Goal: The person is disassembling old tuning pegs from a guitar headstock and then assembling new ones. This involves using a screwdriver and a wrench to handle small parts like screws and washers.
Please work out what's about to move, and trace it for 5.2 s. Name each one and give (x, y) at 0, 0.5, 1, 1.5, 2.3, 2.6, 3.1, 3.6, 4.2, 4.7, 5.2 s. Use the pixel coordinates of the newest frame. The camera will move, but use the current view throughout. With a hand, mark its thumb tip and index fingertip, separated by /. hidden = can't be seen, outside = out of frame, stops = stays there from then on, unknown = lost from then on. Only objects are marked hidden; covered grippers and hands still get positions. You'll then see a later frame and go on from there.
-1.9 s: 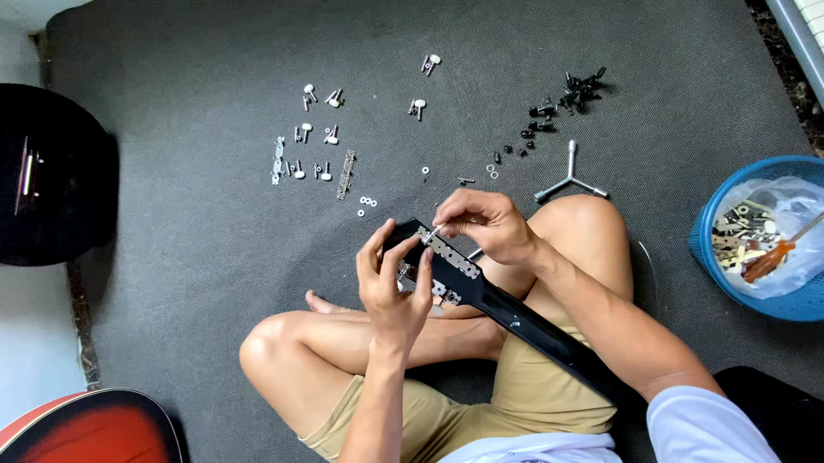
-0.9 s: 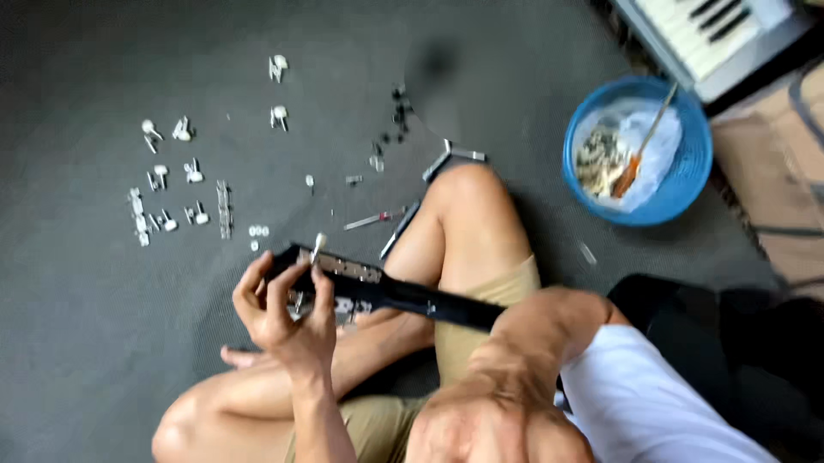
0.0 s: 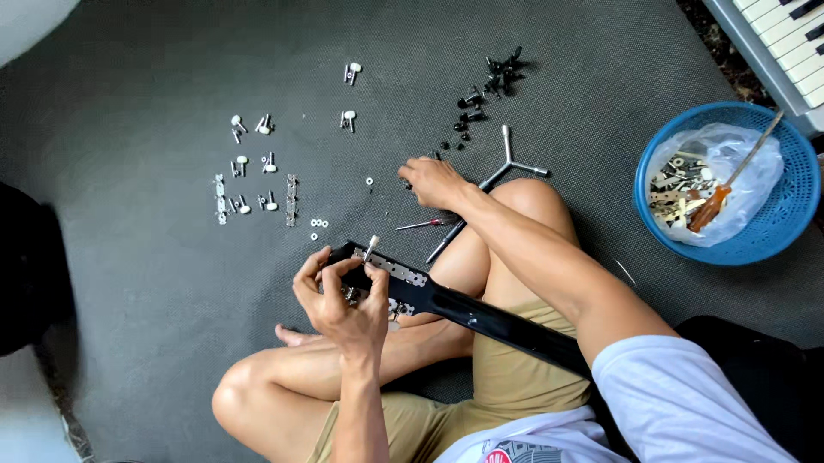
metal string post: (408, 185) (399, 209) (386, 245) hidden hidden hidden hidden hidden hidden hidden hidden
left hand: (364, 265)/(357, 266) (364, 272)/(356, 273) (366, 264)/(323, 257) (367, 269)/(322, 261) (371, 271)/(323, 263) (369, 270)/(323, 262) (366, 269)/(323, 253) (367, 267)/(324, 251) stops
right hand: (414, 189)/(404, 177) (415, 187)/(402, 179) (380, 233)/(375, 228) (374, 248)/(369, 242) (379, 249)/(370, 252) (379, 255)/(369, 257) (372, 250)/(367, 237) (377, 249)/(373, 239) (375, 249)/(370, 241) (403, 156)/(400, 152) (410, 189)/(409, 187)

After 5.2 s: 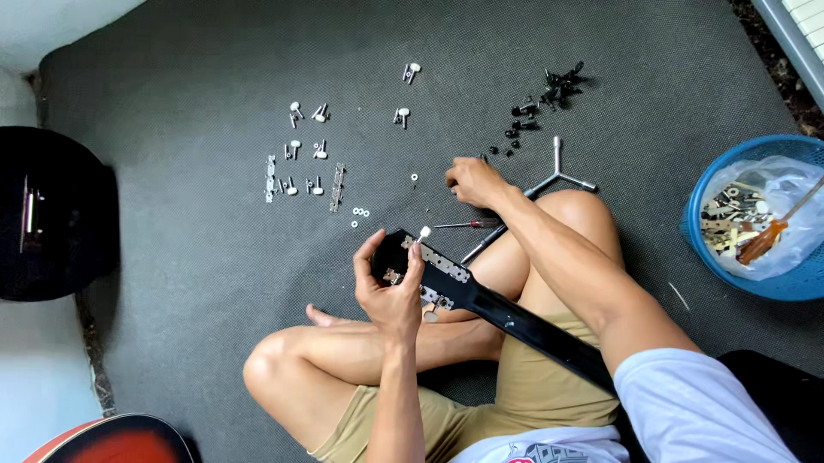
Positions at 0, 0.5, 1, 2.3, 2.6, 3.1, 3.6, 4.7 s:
small metal tuner gear: (453, 189) (455, 194) (455, 196) (462, 202) (459, 243) (417, 250) stops
right hand: (451, 189)/(451, 187) (464, 190)/(460, 187) (460, 196)/(459, 192) (476, 198)/(467, 190) (472, 236)/(460, 228) (423, 250)/(420, 237) stops

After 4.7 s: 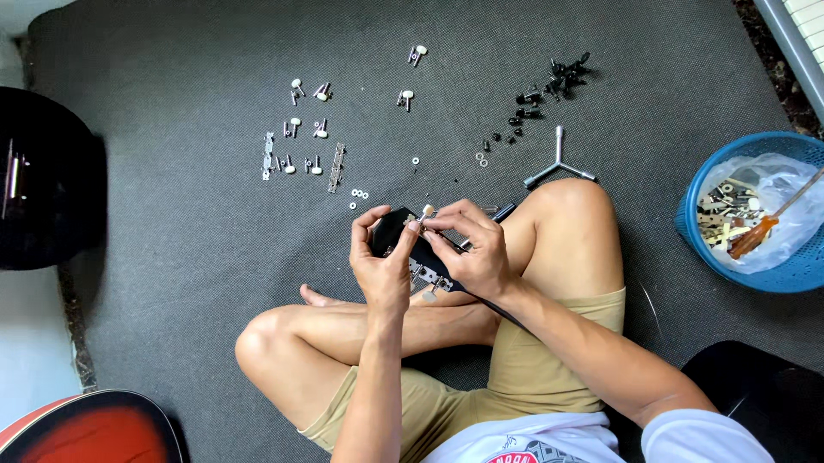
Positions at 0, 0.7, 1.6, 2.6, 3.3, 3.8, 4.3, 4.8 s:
right hand: (427, 230)/(424, 223) (425, 232)/(424, 228) (426, 231)/(428, 226) (426, 225)/(427, 232) (438, 237)/(430, 236) (443, 232)/(428, 223) (464, 171)/(461, 171) (458, 185)/(456, 185)

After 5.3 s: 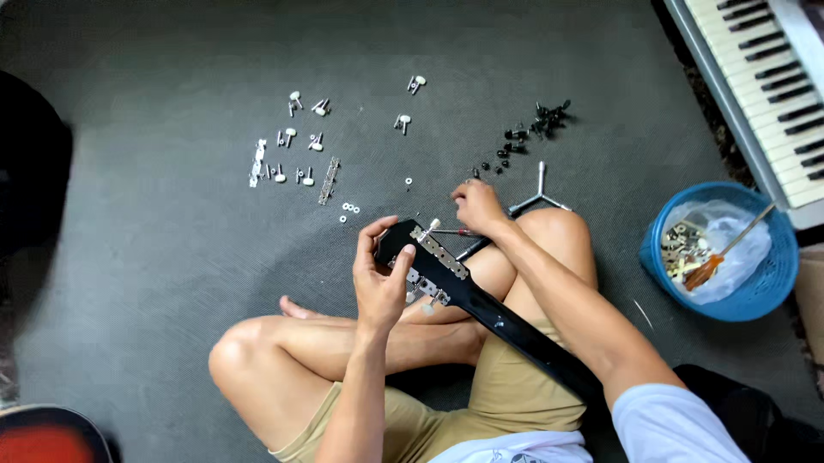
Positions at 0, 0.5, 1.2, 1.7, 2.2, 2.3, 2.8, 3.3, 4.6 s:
tiny dark screw: (447, 205) (427, 233) (389, 238) (385, 241) hidden hidden hidden hidden hidden
black-handled screwdriver: (475, 247) (475, 247) (475, 247) (475, 247) (475, 247) (475, 247) (475, 247) (475, 247) (475, 201)
right hand: (459, 200)/(454, 197) (440, 242)/(442, 237) (426, 238)/(426, 238) (429, 242)/(426, 245) (424, 240)/(424, 242) (425, 240)/(427, 242) (426, 237)/(438, 247) (514, 183)/(515, 180) (479, 213)/(482, 204)

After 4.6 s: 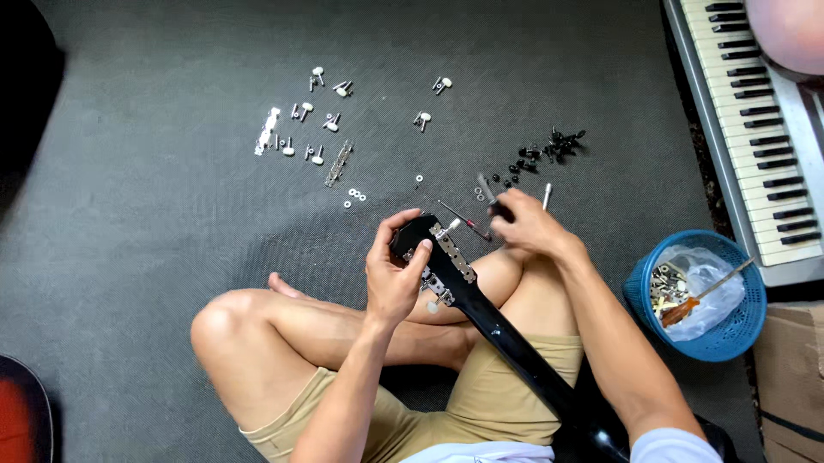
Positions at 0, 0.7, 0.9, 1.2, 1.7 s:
black-handled screwdriver: (498, 207) (511, 260) (501, 259) (493, 256) (481, 256)
right hand: (493, 221)/(495, 213) (503, 261)/(506, 250) (496, 257)/(496, 249) (491, 256)/(490, 245) (489, 254)/(481, 250)

